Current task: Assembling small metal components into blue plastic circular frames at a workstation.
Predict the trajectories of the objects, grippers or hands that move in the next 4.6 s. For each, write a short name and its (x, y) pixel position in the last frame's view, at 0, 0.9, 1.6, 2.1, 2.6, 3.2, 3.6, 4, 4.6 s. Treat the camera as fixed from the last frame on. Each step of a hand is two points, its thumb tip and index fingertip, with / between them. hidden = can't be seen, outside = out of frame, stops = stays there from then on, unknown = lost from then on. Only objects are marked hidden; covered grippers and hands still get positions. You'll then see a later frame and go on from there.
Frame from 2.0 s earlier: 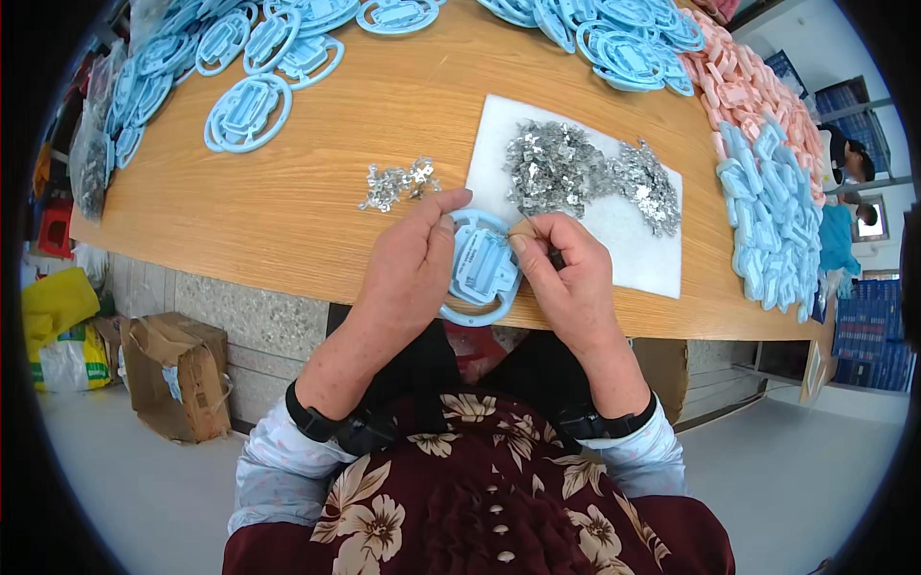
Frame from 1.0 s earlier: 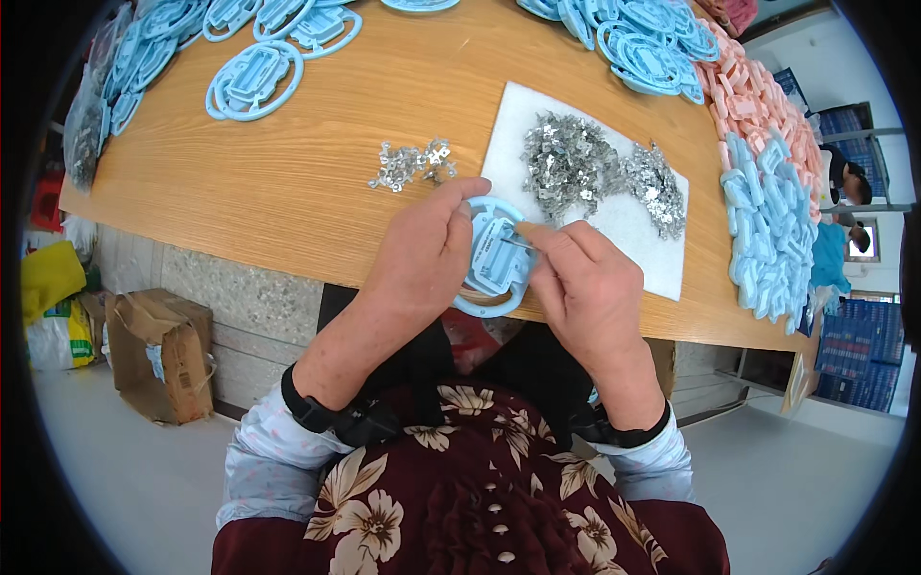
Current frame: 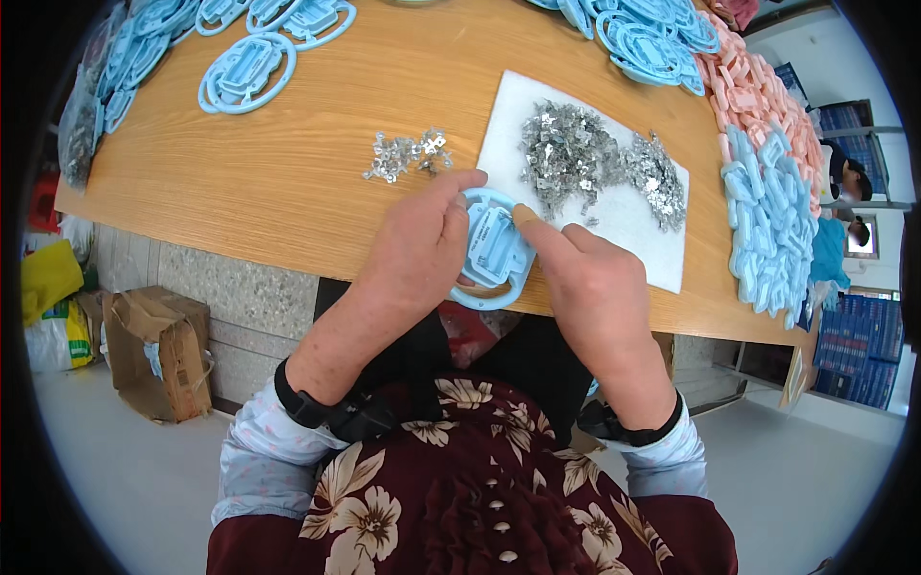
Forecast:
blue plastic circular frame: (489, 249) (487, 249) (496, 248) (524, 279) (481, 245) (475, 244) (496, 271) (578, 309) (637, 370)
thin metal hand tool: hidden hidden (571, 240) (586, 233) (552, 244) (488, 309) (632, 291) (676, 300) hidden
left hand: (459, 198)/(477, 187) (458, 197)/(476, 187) (460, 197)/(487, 179) (509, 241)/(539, 197) (497, 197)/(530, 185) (492, 201)/(534, 185) (506, 216)/(575, 224) (555, 248)/(586, 279) (586, 294)/(583, 298)
right hand: (551, 259)/(530, 226) (560, 263)/(536, 230) (552, 243)/(546, 224) (582, 252)/(559, 241) (535, 252)/(537, 224) (502, 304)/(493, 263) (595, 268)/(590, 245) (640, 302)/(620, 302) (672, 375)/(660, 375)

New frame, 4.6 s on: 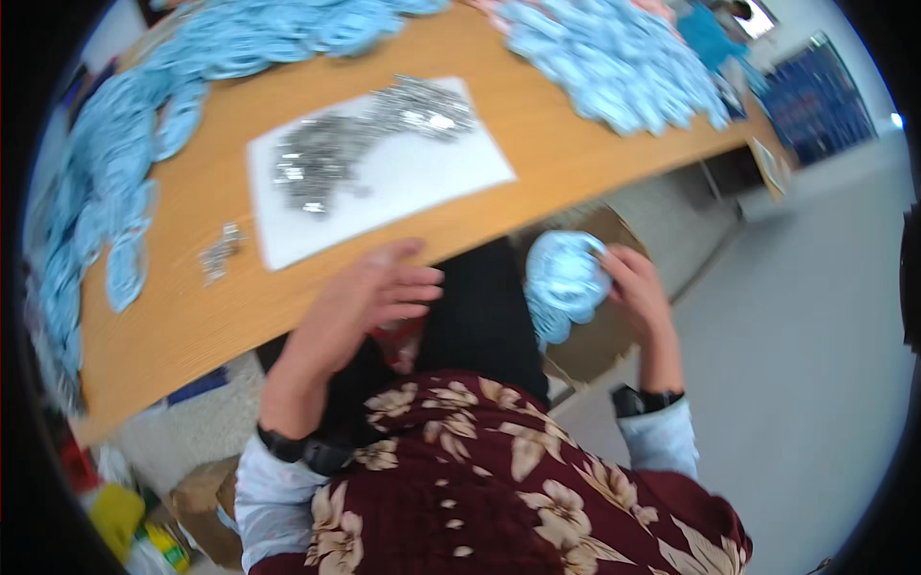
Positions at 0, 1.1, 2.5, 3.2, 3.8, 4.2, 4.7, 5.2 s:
blue plastic circular frame: (178, 126) (186, 103) (353, 274) (340, 274) (322, 239) (339, 243) (340, 251) (355, 245)
thin metal hand tool: hidden (501, 193) (385, 193) (354, 183) (382, 200) (390, 195) (400, 206) (410, 195)
small metal clip: hidden hidden (347, 216) (337, 231) (363, 243) (373, 241) (381, 251) (372, 215)
left hand: (390, 247)/(423, 249) (174, 115)/(173, 108) (337, 230)/(344, 232) (329, 243)/(329, 240) (280, 226)/(289, 199) (314, 242)/(314, 212) (306, 239)/(301, 202) (332, 241)/(323, 210)
right hand: (603, 255)/(596, 262) (466, 187)/(458, 176) (356, 213)/(364, 202) (343, 226)/(352, 225) (365, 243)/(361, 239) (375, 233)/(373, 231) (382, 245)/(382, 240) (387, 215)/(377, 196)

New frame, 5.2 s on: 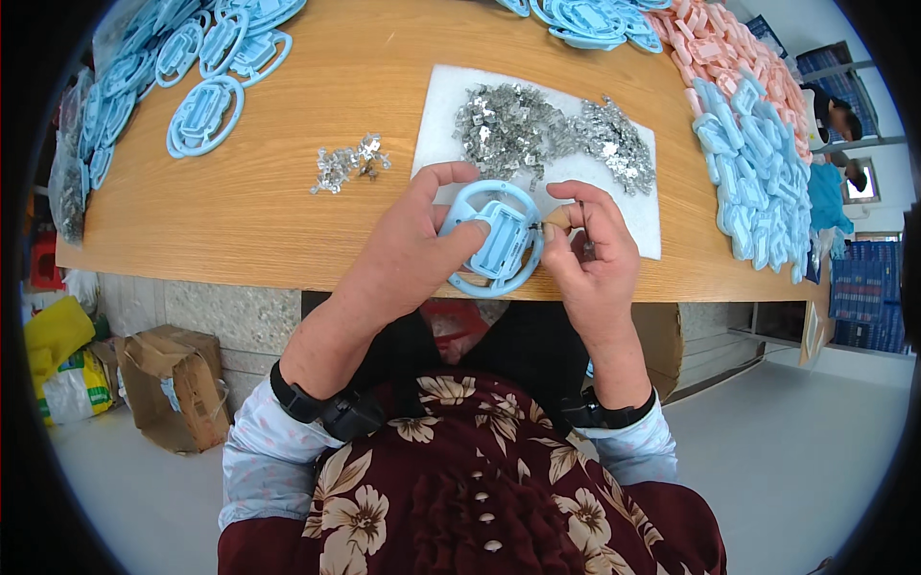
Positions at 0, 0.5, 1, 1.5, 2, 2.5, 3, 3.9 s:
blue plastic circular frame: (492, 239) (490, 246) (492, 246) (497, 260) (503, 283) (474, 327) (420, 290) (416, 269)
thin metal hand tool: (584, 230) (545, 226) (528, 259) (584, 223) (594, 233) (556, 285) (452, 153) (384, 126)
left hand: (484, 230)/(477, 186) (487, 229)/(482, 189) (488, 227)/(484, 189) (483, 238)/(489, 194) (482, 254)/(505, 216) (470, 285)/(501, 271) (411, 267)/(423, 227) (413, 223)/(428, 202)
right hand: (550, 234)/(553, 211) (528, 226)/(539, 213) (537, 262)/(528, 224) (545, 232)/(525, 224) (542, 250)/(523, 239) (508, 291)/(522, 266) (444, 169)/(448, 159) (392, 141)/(395, 131)

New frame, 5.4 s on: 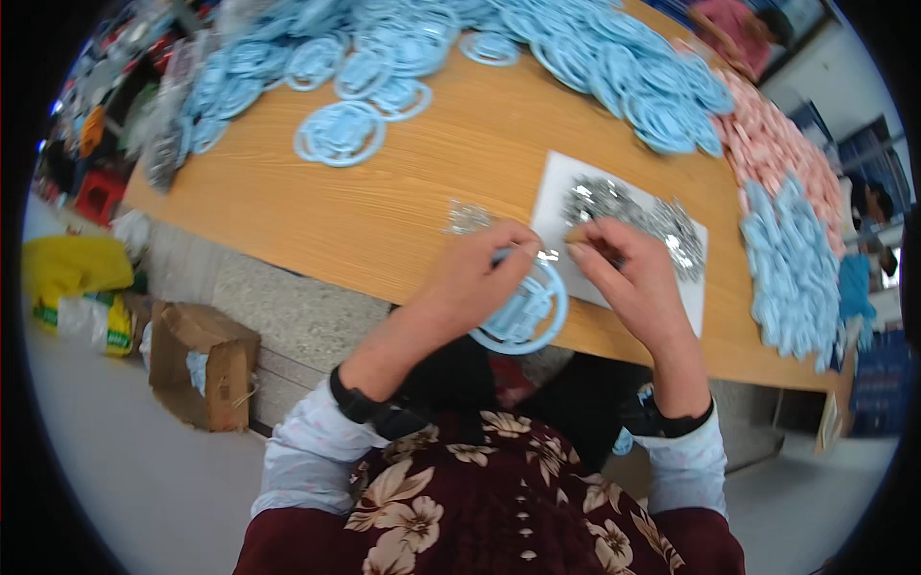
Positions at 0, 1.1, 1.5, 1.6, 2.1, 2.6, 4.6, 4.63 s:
blue plastic circular frame: (517, 302) (549, 300) (541, 286) (524, 281) (550, 271) (559, 297) stops
thin metal hand tool: (604, 252) (620, 291) (625, 286) (638, 281) (620, 284) (645, 276) (581, 300) (579, 303)
small metal clip: (548, 254) (584, 319) (574, 306) (591, 299) (568, 306) (596, 278) hidden hidden
left hand: (531, 253)/(531, 251) (542, 252)/(557, 247) (535, 247)/(544, 240) (517, 238)/(527, 233) (516, 242)/(519, 216) (558, 286)/(553, 252) (558, 278)/(550, 254) (559, 278)/(551, 254)
right hand: (576, 255)/(583, 243) (592, 316)/(588, 318) (594, 307)/(588, 307) (601, 301)/(596, 300) (581, 310)/(583, 310) (608, 287)/(606, 276) (591, 311)/(576, 272) (589, 311)/(575, 272)

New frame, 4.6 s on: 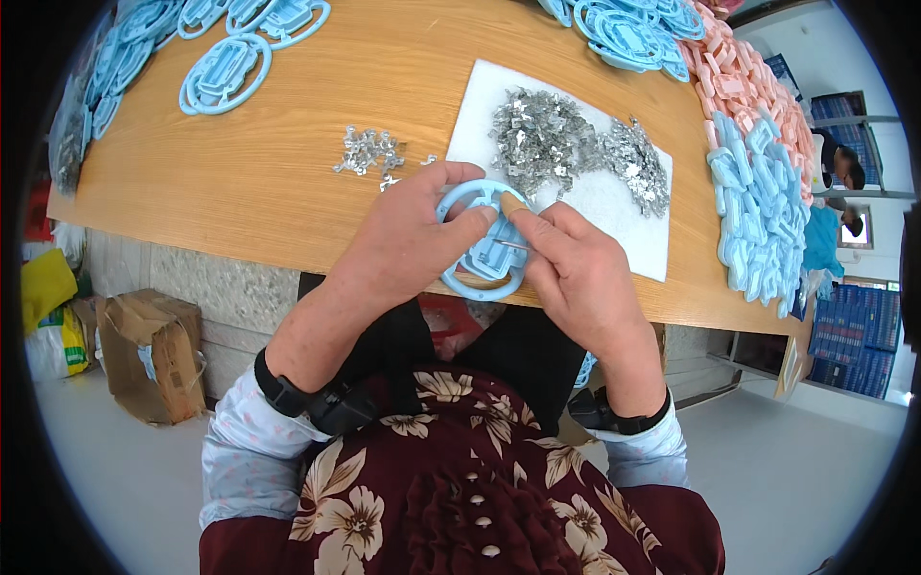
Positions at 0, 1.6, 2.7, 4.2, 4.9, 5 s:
thin metal hand tool: (515, 246) (529, 195) (515, 219) (526, 203) (533, 222) (532, 221)
right hand: (529, 256)/(507, 208) (520, 216)/(532, 208) (529, 243)/(515, 210) (519, 216)/(529, 212) (551, 244)/(537, 211) (548, 248)/(532, 210)

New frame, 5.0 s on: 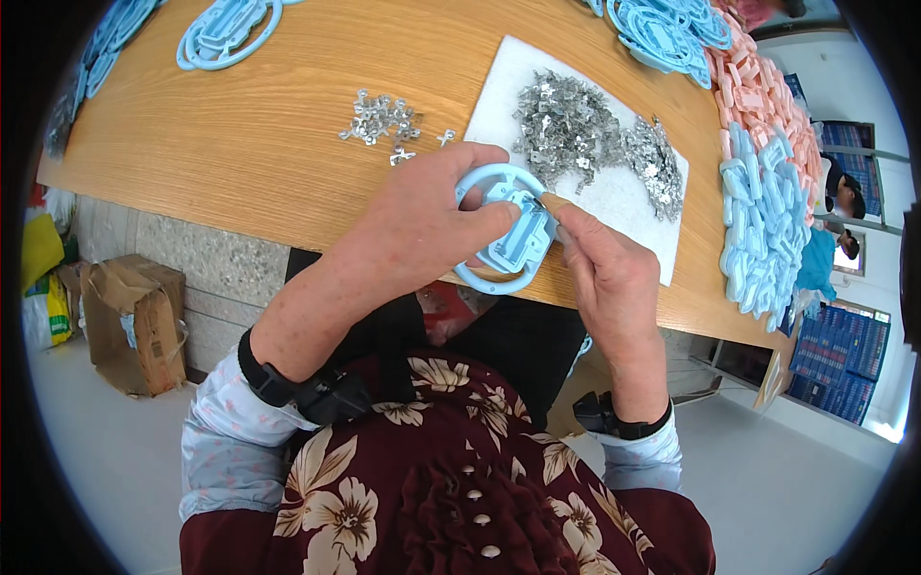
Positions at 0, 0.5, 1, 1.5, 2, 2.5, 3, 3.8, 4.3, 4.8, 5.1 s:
blue plastic circular frame: (502, 230) (503, 232) (502, 230) (509, 236) (490, 230) (490, 224) (545, 276) (444, 303) (436, 269) (464, 259) (488, 267)
thin metal hand tool: (550, 213) (565, 217) (580, 222) (595, 227) (603, 224) (505, 275) (481, 211) (446, 124) (493, 153) (666, 225) (659, 199)
small metal clip: (446, 138) (446, 138) (446, 138) (446, 138) (446, 138) (446, 138) (446, 138) (450, 141) (466, 153) (482, 165) (482, 165)
left hand: (509, 212)/(496, 169) (511, 216)/(501, 171) (513, 217)/(502, 175) (510, 217)/(512, 171) (508, 198)/(528, 186) (517, 194)/(539, 190) (519, 251)/(535, 196) (456, 243)/(464, 249) (439, 198)/(455, 203) (475, 216)/(486, 192) (495, 229)/(506, 206)
right hand: (563, 242)/(552, 202) (572, 247)/(550, 208) (568, 248)/(553, 216) (573, 228)/(570, 209) (596, 252)/(581, 228) (510, 267)/(513, 214) (567, 306)/(559, 288) (466, 149)/(476, 144) (496, 178)/(504, 168) (644, 225)/(652, 212) (650, 206)/(661, 193)

